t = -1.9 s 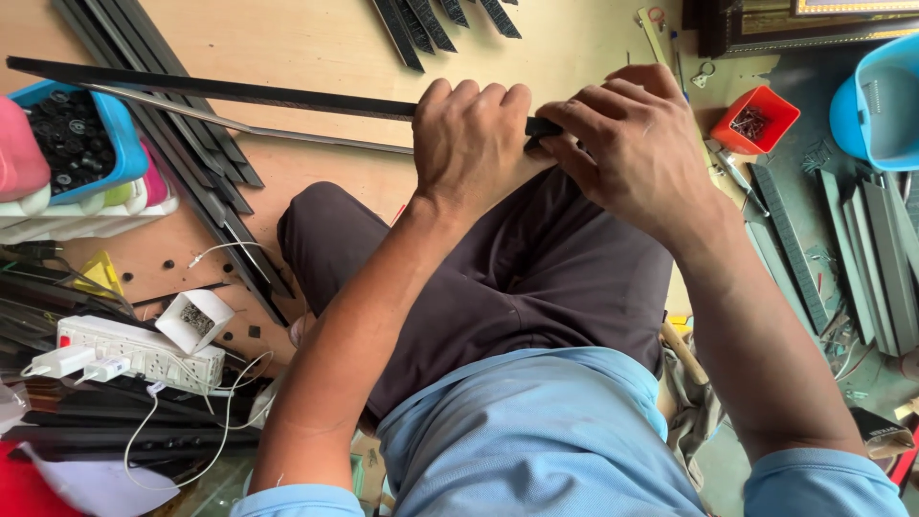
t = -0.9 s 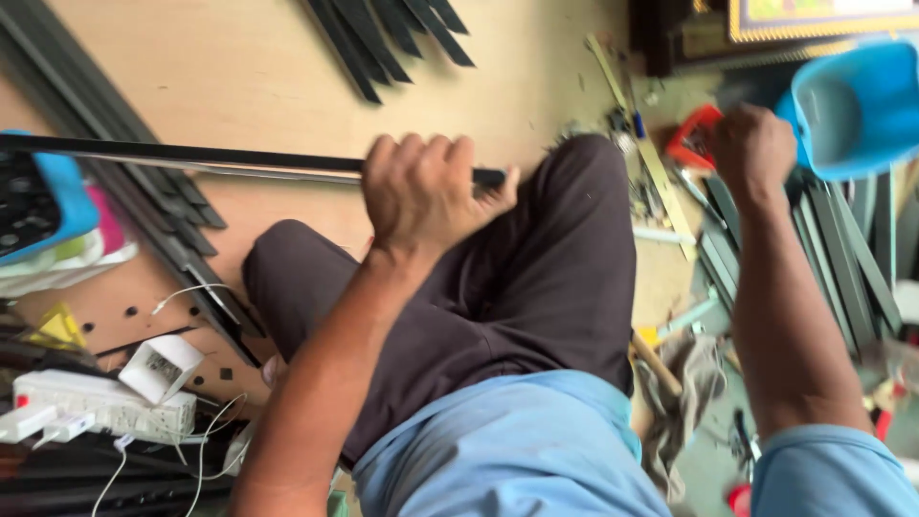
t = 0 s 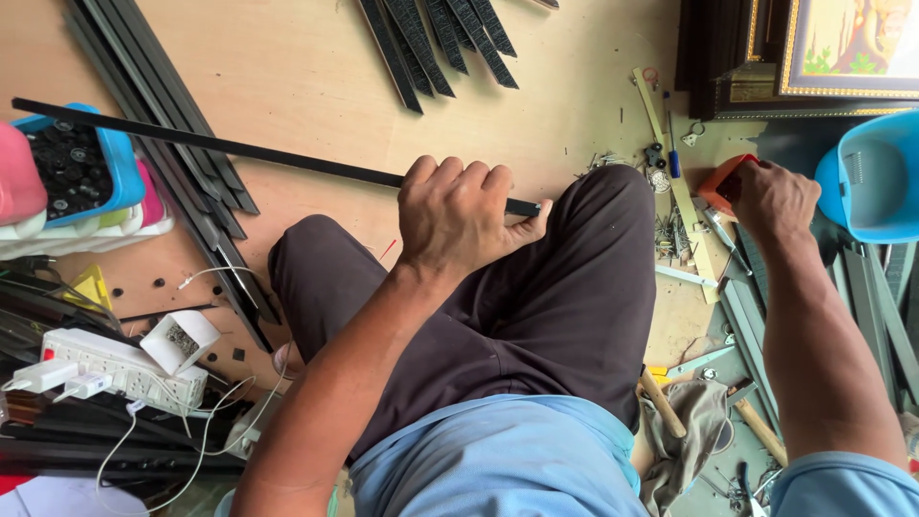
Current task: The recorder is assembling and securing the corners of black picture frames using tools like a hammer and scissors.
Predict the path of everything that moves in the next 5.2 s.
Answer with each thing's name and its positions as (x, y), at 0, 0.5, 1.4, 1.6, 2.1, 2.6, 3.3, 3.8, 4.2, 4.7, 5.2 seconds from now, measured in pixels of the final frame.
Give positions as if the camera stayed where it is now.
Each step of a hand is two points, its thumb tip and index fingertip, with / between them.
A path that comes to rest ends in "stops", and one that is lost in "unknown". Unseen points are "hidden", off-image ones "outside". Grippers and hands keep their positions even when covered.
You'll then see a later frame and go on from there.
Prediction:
black rectangular picture frame: (279, 158) (275, 155) (267, 154) (266, 152) (262, 150) (282, 152) (285, 157) (281, 149) (277, 150) (335, 156) (285, 149)
small wooden-handled hammer: (662, 405) (662, 405) (662, 405) (662, 405) (662, 405) (662, 405) (662, 405) (662, 405) (662, 405) (662, 405) (657, 365)
small metal nail: hidden hidden hidden hidden (546, 198) (527, 207) hidden hidden hidden hidden hidden
left hand: (548, 198)/(484, 208) (552, 200)/(481, 212) (550, 198)/(483, 201) (550, 196)/(483, 199) (550, 196)/(485, 195) (554, 203)/(485, 195) (552, 207)/(483, 198) (545, 203)/(489, 193) (548, 201)/(492, 190) (543, 178)/(499, 162) (550, 182)/(486, 177)
right hand: (737, 181)/(742, 184) (734, 185)/(739, 180) (654, 263)/(659, 267) (647, 270)/(651, 248) (588, 185)/(584, 182) (540, 183)/(538, 191) (528, 192)/(521, 197) (513, 218)/(512, 170) (524, 217)/(521, 144) (689, 332)/(692, 323) (655, 364)/(665, 350)

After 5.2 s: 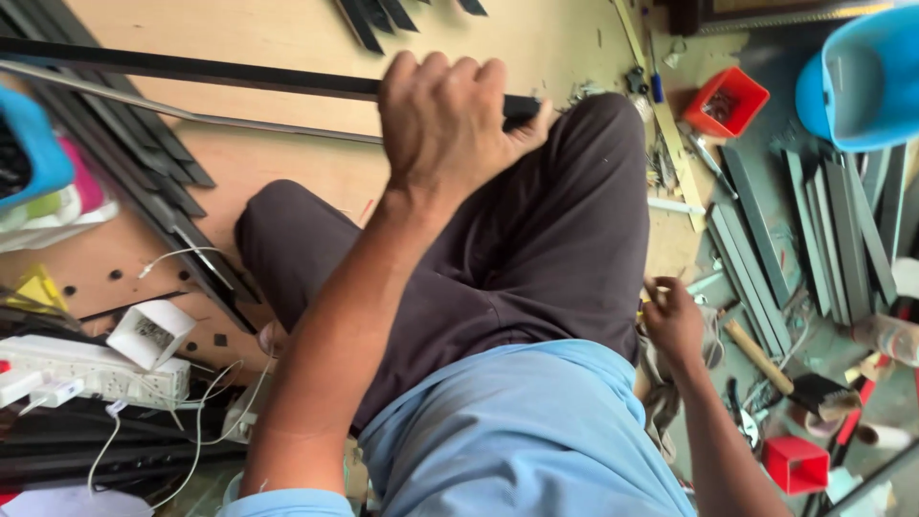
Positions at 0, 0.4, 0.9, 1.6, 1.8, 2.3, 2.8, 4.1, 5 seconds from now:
black rectangular picture frame: (251, 79) (235, 78) (223, 81) (267, 85) (298, 75) (297, 95) (297, 86) (268, 73) (212, 39)
small wooden-handled hammer: (653, 299) (745, 174) (701, 122) (609, 124) (662, 124) (751, 124) (596, 119) (588, 122) (633, 309)
left hand: (551, 97)/(480, 100) (549, 100)/(483, 110) (542, 98)/(477, 110) (543, 105)/(472, 114) (542, 108)/(479, 102) (541, 113)/(480, 108) (548, 110)/(484, 107) (546, 102)/(483, 101) (294, 49)/outside
right hand: (651, 298)/(660, 283) (738, 227)/(726, 206) (713, 178)/(729, 147) (744, 174)/(720, 132) (763, 187)/(739, 155) (799, 195)/(785, 193) (707, 165)/(698, 149) (685, 191)/(653, 159) (628, 315)/(644, 299)

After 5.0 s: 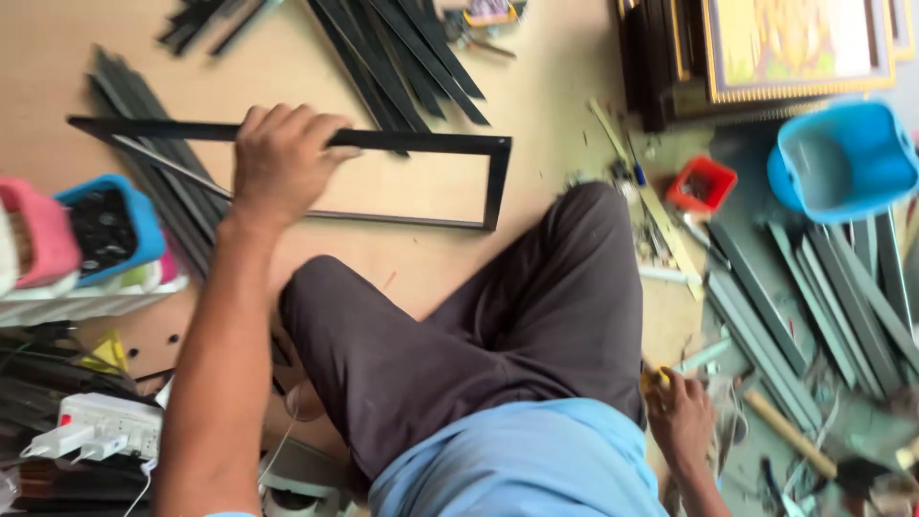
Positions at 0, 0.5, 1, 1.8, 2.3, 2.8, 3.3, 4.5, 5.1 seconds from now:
black rectangular picture frame: (309, 151) (574, 30) (454, 32) (678, 197) outside hidden hidden hidden hidden
small wooden-handled hammer: (656, 379) hidden hidden hidden (734, 419) stops
black L-shaped frame half: hidden (273, 45) (273, 45) (273, 45) (273, 45) (273, 45) (273, 45) (273, 45) outside
bunch of short grey moulding strips: (836, 304) (836, 304) (836, 304) (836, 304) (836, 304) (836, 304) (839, 319) (775, 348) (775, 348)
left hand: (363, 156)/(358, 106) (328, 57)/(355, 49) (235, 74)/(282, 80) (636, 109)/(651, 92) (403, 207)/(404, 200) (330, 250)/(325, 238) (358, 258)/(353, 239) (416, 136)/(386, 134) (380, 128)/(362, 135)
right hand: (654, 387)/(667, 370) (639, 298)/(656, 276) (605, 256)/(614, 214) (745, 339)/(731, 322) outside outside (798, 346)/(873, 294) (583, 285)/(598, 252) (590, 278)/(592, 248)

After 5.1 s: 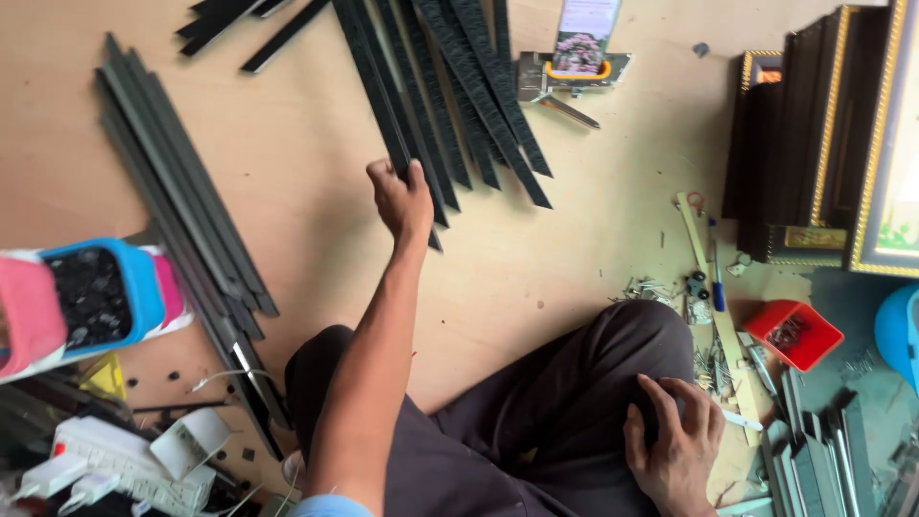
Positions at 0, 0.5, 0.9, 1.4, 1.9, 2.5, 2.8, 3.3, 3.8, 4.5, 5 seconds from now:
black L-shaped frame half: (376, 101) (612, 298) (580, 332) (513, 309) (512, 309) (513, 342) (521, 392) (522, 373) (512, 378) (523, 379) (530, 383)
black L-shaped frame half: (467, 79) (467, 79) (467, 79) (467, 79) (423, 91) (258, 194) (247, 263) (307, 272) (329, 265) (309, 261) (300, 262)
left hand: (414, 163)/(392, 166) (399, 307)/(396, 291) (370, 286)/(392, 269) (478, 171)/(525, 151) (502, 170)/(512, 164) (482, 264)/(550, 298) (562, 371)/(587, 340) (569, 369)/(585, 344) (575, 360)/(589, 343) (576, 367)/(578, 347) (579, 364)/(581, 351)
right hand: (634, 409)/(645, 378) (790, 244)/(878, 215) (649, 350)/(654, 323) (557, 340)/(545, 314) (537, 320)/(540, 310) (558, 342)/(563, 327) (566, 367)/(582, 348) (573, 347)/(586, 328) (570, 347)/(586, 332) (570, 354)/(572, 346) (621, 350)/(576, 340)

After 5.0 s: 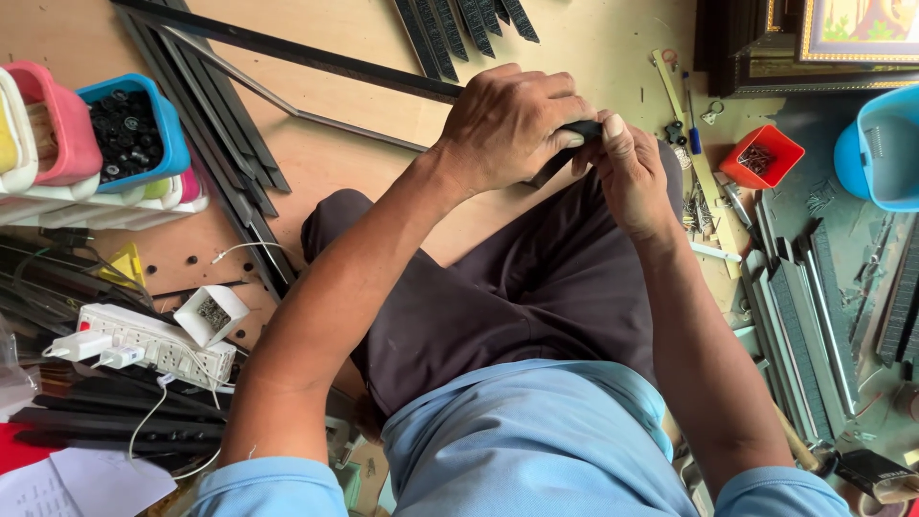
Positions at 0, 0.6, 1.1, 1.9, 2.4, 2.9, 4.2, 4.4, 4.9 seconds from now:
black L-shaped frame half: (537, 182) (536, 181) (536, 179) (542, 172) (542, 179) (541, 182) (543, 180) (544, 180) (448, 158)
black L-shaped frame half: (323, 60) (324, 61) (342, 53) (313, 80) (321, 79) (316, 86) (327, 64) stops
left hand: (580, 132)/(581, 117) (576, 131)/(577, 115) (585, 143)/(588, 120) (587, 137)/(585, 106) (580, 134)/(589, 108) (580, 128)/(588, 105) (614, 132)/(548, 114) (611, 125)/(552, 115) (621, 132)/(555, 103)
right hand: (617, 119)/(576, 136) (614, 120)/(573, 137) (617, 126)/(581, 141) (619, 108)/(584, 128) (610, 106)/(585, 124) (597, 118)/(608, 100) (613, 100)/(575, 109) (617, 100)/(577, 110) (601, 113)/(598, 102)

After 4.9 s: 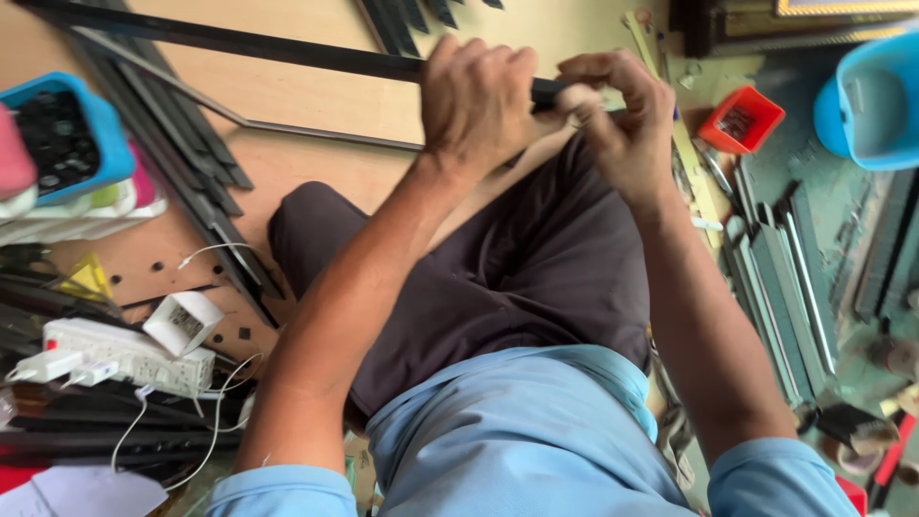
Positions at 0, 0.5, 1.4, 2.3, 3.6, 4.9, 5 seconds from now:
black L-shaped frame half: (409, 146) (526, 160) (394, 124) (401, 135) (409, 150) (408, 141) (411, 138)
black L-shaped frame half: (266, 47) (311, 64) (254, 54) (254, 60) (261, 72) stops
left hand: (589, 110)/(520, 81) (562, 92)/(513, 101) (567, 96)/(506, 103) (569, 104)/(504, 115) (579, 115)/(508, 108) (580, 115)/(509, 105) (574, 102)/(515, 104)
right hand: (566, 91)/(563, 79) (554, 115)/(560, 95) (733, 133)/(746, 130) (743, 126)/(758, 135) (575, 76)/(573, 81) (551, 96)/(551, 87) (544, 111)/(545, 56)

